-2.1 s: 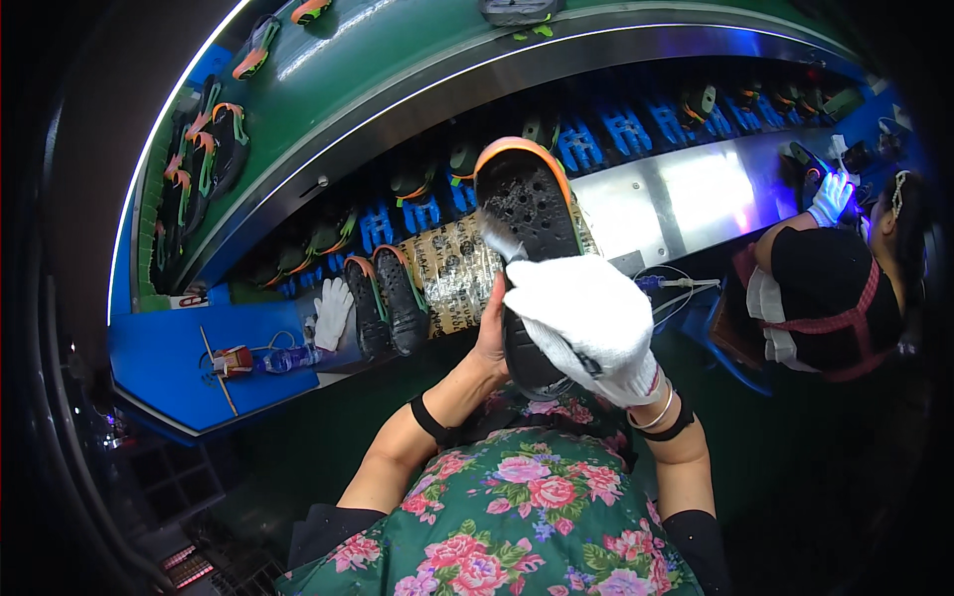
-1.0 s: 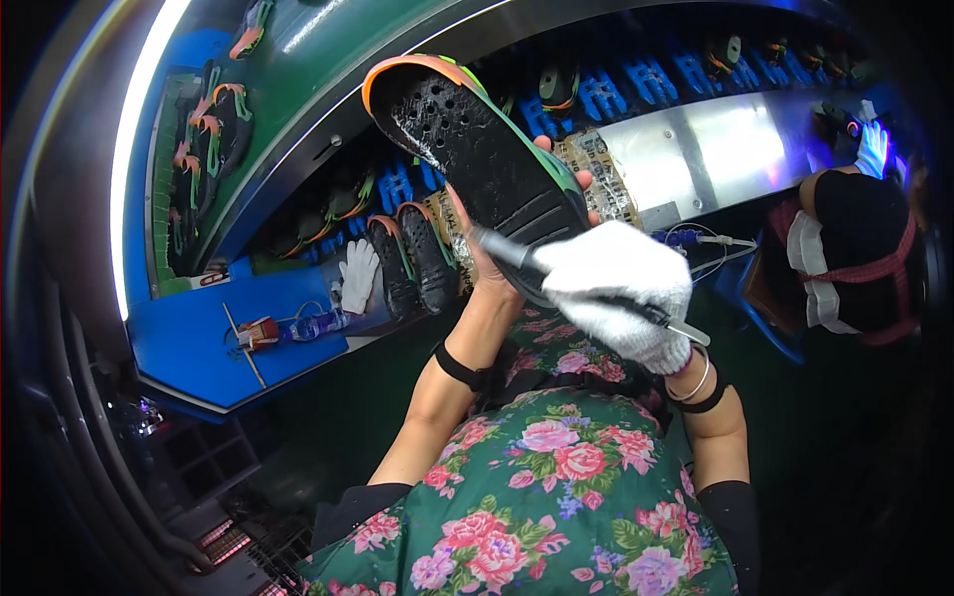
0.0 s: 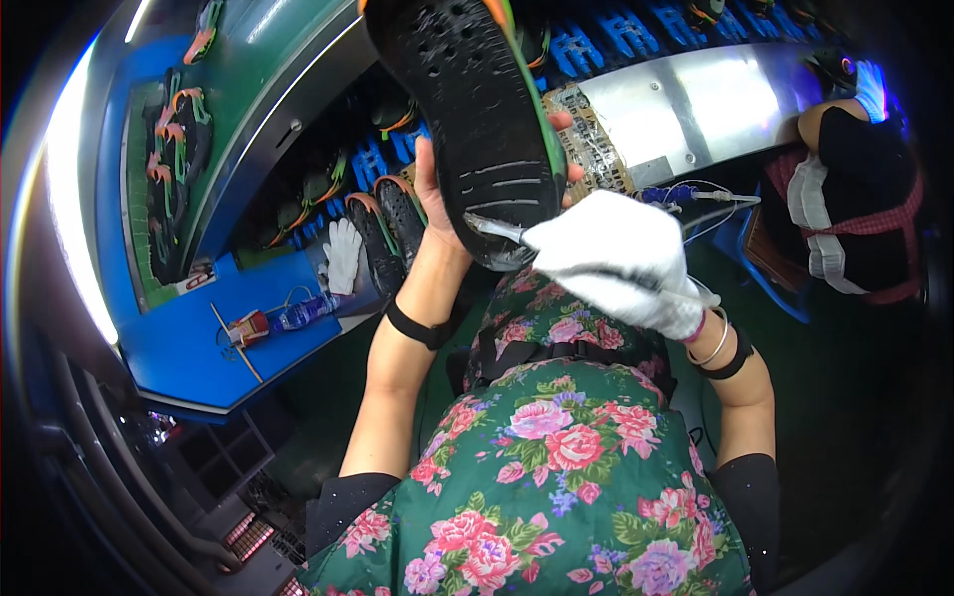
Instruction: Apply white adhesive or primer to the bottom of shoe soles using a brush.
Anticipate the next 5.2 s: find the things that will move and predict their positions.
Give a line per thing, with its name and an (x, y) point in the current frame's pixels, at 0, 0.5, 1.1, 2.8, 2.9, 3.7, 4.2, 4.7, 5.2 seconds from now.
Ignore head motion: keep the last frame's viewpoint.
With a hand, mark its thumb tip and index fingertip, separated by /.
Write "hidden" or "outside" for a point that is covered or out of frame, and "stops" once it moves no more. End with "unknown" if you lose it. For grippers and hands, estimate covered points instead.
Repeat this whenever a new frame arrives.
adhesive brush with feed tube: (519, 234) (517, 263) (515, 277) (619, 185) (631, 183) (550, 167) (526, 108) (525, 105) (492, 121)
black sole with orange-green trim: (480, 119) (547, 105) (530, 105) (221, 57) stops
black sole with orange-green trim: hidden hidden hidden outside outside (556, 237) (521, 175) (535, 181) (517, 158)
left hand: (395, 132)/(522, 90) (460, 108)/(550, 112) (480, 110)/(539, 112) outside (294, 20)/(311, 23) (457, 173)/(568, 168) (421, 164)/(547, 134) (430, 169)/(551, 120) (422, 157)/(516, 105)
right hand: (551, 287)/(542, 272) (555, 316)/(531, 309) (560, 278)/(554, 263) (638, 188)/(637, 172) (653, 187)/(652, 171) (595, 183)/(587, 149) (566, 166)/(554, 120) (554, 180)/(545, 156) (539, 206)/(512, 178)

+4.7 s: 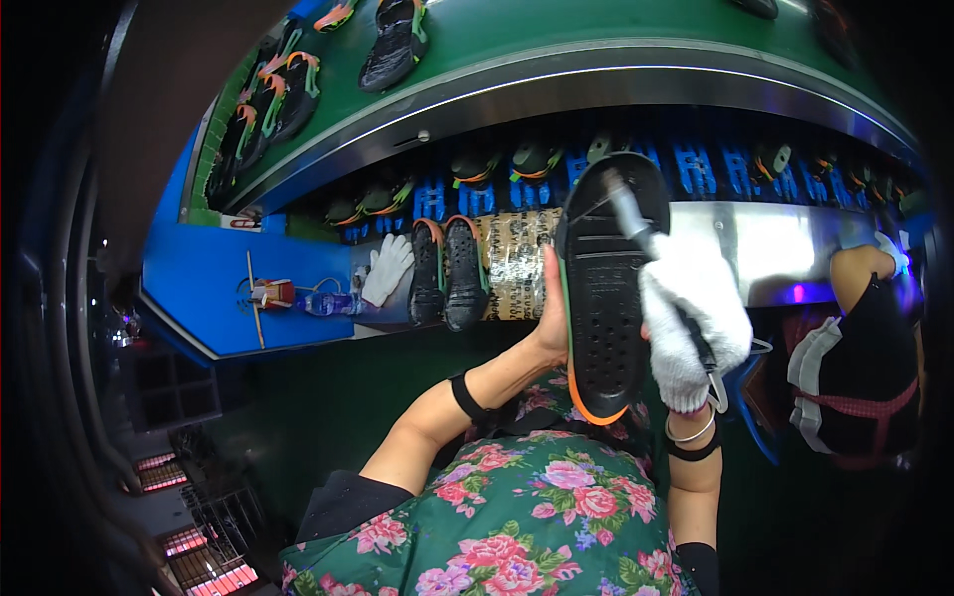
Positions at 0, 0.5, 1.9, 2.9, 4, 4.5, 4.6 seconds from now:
adhesive brush with feed tube: (642, 235) (615, 236) (596, 313) (618, 320) (611, 344) (608, 343) (596, 348)
black sole with orange-green trim: (610, 286) (599, 261) (583, 223) (578, 193) (605, 205) (647, 245) (657, 248)
left hand: (533, 242)/(639, 244) (530, 228)/(613, 217) (512, 197)/(626, 223) (499, 172)/(618, 194) (504, 161)/(647, 174) (561, 164)/(673, 226) (583, 169)/(675, 239)
right hand: (637, 296)/(643, 279) (619, 311)/(615, 284) (611, 357)/(608, 344) (632, 362)/(639, 347) (634, 363)/(641, 353) (619, 389)/(613, 373) (610, 393)/(601, 380)

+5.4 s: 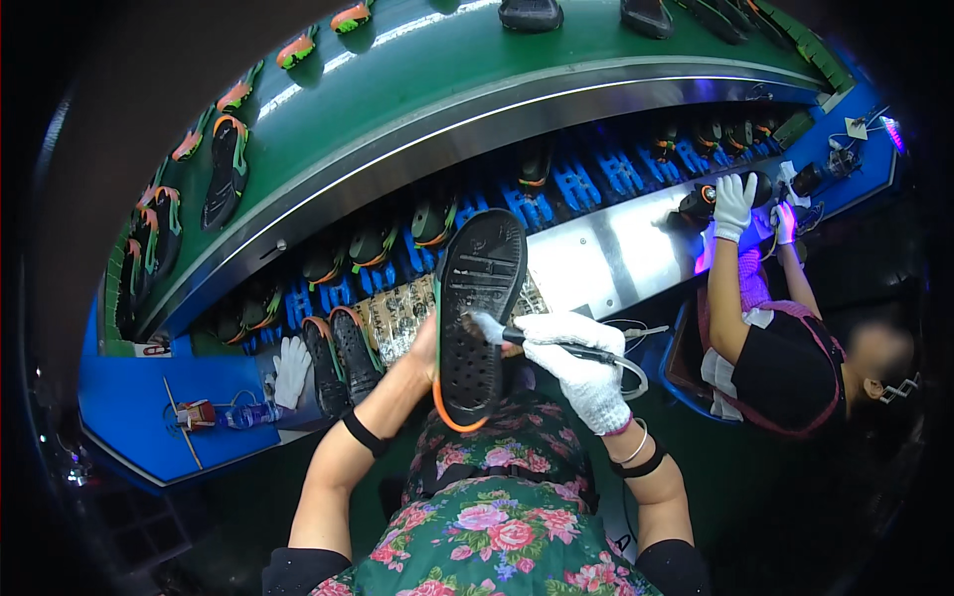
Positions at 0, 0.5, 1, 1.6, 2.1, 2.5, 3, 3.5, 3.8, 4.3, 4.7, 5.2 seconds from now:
adhesive brush with feed tube: (510, 335) (518, 349) (513, 295) (503, 280) (492, 320) (506, 310) (471, 377) (500, 355) (497, 365) (489, 411) (498, 367) (572, 247)
black sole with orange-green trim: (477, 316) (482, 330) (490, 313) (498, 316) (475, 293) (463, 280) (449, 267) (457, 259) (484, 263) (534, 281) (536, 273) (513, 312)
left hand: (445, 287)/(496, 299) (438, 318)/(492, 315) (436, 320)/(502, 302) (453, 328)/(514, 320) (430, 300)/(502, 288) (415, 285)/(512, 257) (410, 266)/(506, 244) (409, 258)/(509, 241) (416, 258)/(520, 245) (452, 260)/(503, 265) (473, 259)/(517, 271) (475, 294)/(534, 306)
right hand: (529, 353)/(527, 337) (537, 371)/(534, 357) (528, 346)/(523, 334) (513, 364)/(496, 329) (519, 353)/(512, 341) (516, 367)/(510, 352) (504, 414)/(491, 397) (519, 401)/(508, 390) (518, 412)/(508, 400) (524, 436)/(509, 427) (527, 401)/(526, 392) (580, 296)/(565, 279)

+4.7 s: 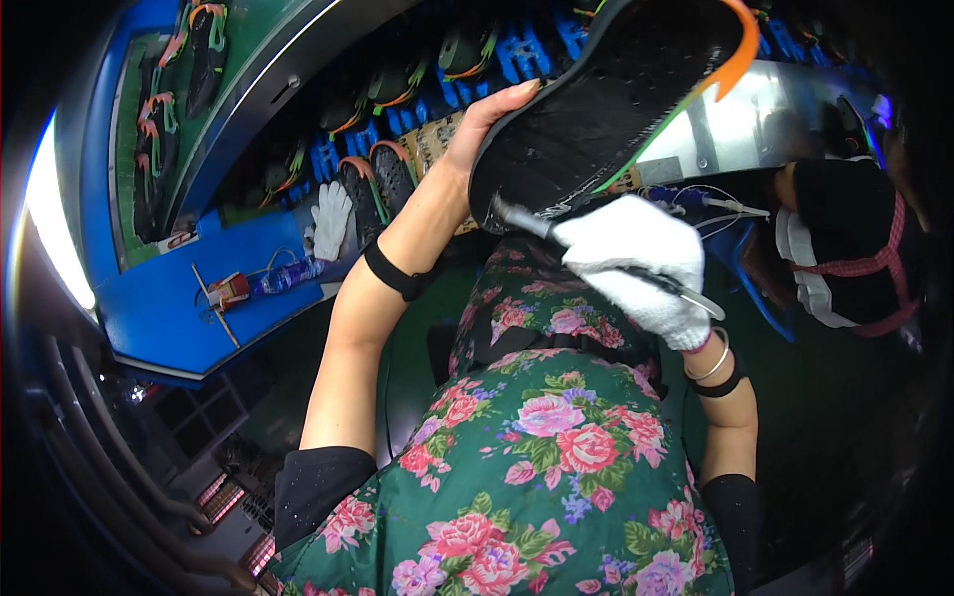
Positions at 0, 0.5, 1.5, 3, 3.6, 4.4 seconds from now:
adhesive brush with feed tube: (549, 229) (662, 86) (633, 225) (597, 187) (602, 188) (685, 213)
black sole with orange-green trim: (608, 112) (572, 159) (350, 112) outside hidden hidden
left hand: (522, 86)/(583, 106) (526, 131)/(602, 154) (281, 157)/(366, 88) outside outside outside
right hand: (582, 280)/(581, 269) (667, 154)/(651, 126) (658, 233)/(663, 216) (618, 197)/(621, 182) (623, 198)/(625, 183) (707, 227)/(712, 212)

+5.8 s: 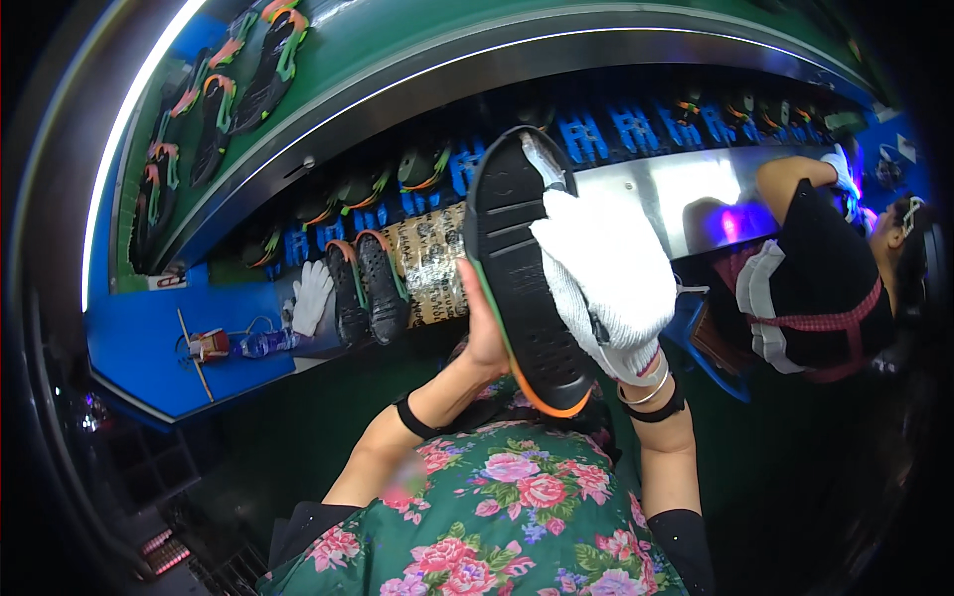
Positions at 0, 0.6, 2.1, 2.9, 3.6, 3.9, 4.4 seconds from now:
adhesive brush with feed tube: (555, 182) (490, 237) (520, 265) (521, 306) (542, 303) (542, 302) (547, 311)
black sole with orange-green trim: (526, 271) (513, 252) (493, 240) (488, 208) (489, 192) (494, 185) (500, 176)
left hand: (451, 257)/(544, 240) (448, 256)/(530, 234) (431, 237)/(525, 229) (422, 204)/(537, 218) (409, 202)/(533, 206) (460, 200)/(539, 207) (455, 188)/(545, 196)
right hand: (551, 274)/(545, 229) (538, 305)/(521, 267) (537, 327)/(517, 303) (550, 346)/(546, 332) (563, 345)/(558, 327) (564, 346)/(562, 325) (564, 356)/(558, 337)

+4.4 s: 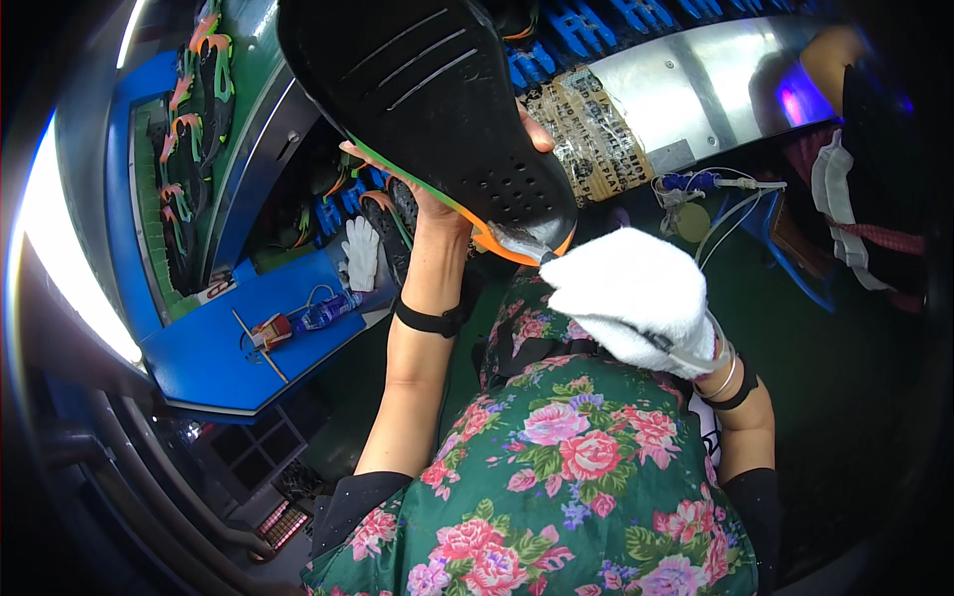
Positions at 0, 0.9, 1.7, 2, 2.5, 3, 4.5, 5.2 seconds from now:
adhesive brush with feed tube: (546, 256) (551, 262) (546, 303) (542, 289) (558, 183) (562, 192) (490, 193) (497, 257)
black sole with orange-green trim: (432, 112) (457, 110) (533, 129) (563, 141) (533, 170) (530, 173) (499, 138) (454, 123)
left hand: (381, 150)/(506, 114) (402, 141)/(517, 104) (389, 117)/(539, 83) (476, 95)/(565, 112) (493, 152)/(553, 150) (449, 180)/(522, 152) (458, 174)/(578, 143) (408, 139)/(507, 72)
right hand: (579, 307)/(559, 290) (585, 300)/(575, 284) (595, 344)/(573, 339) (590, 332)/(562, 325) (593, 208)/(587, 192) (590, 230)/(576, 215) (554, 257)/(521, 242) (546, 299)/(524, 283)

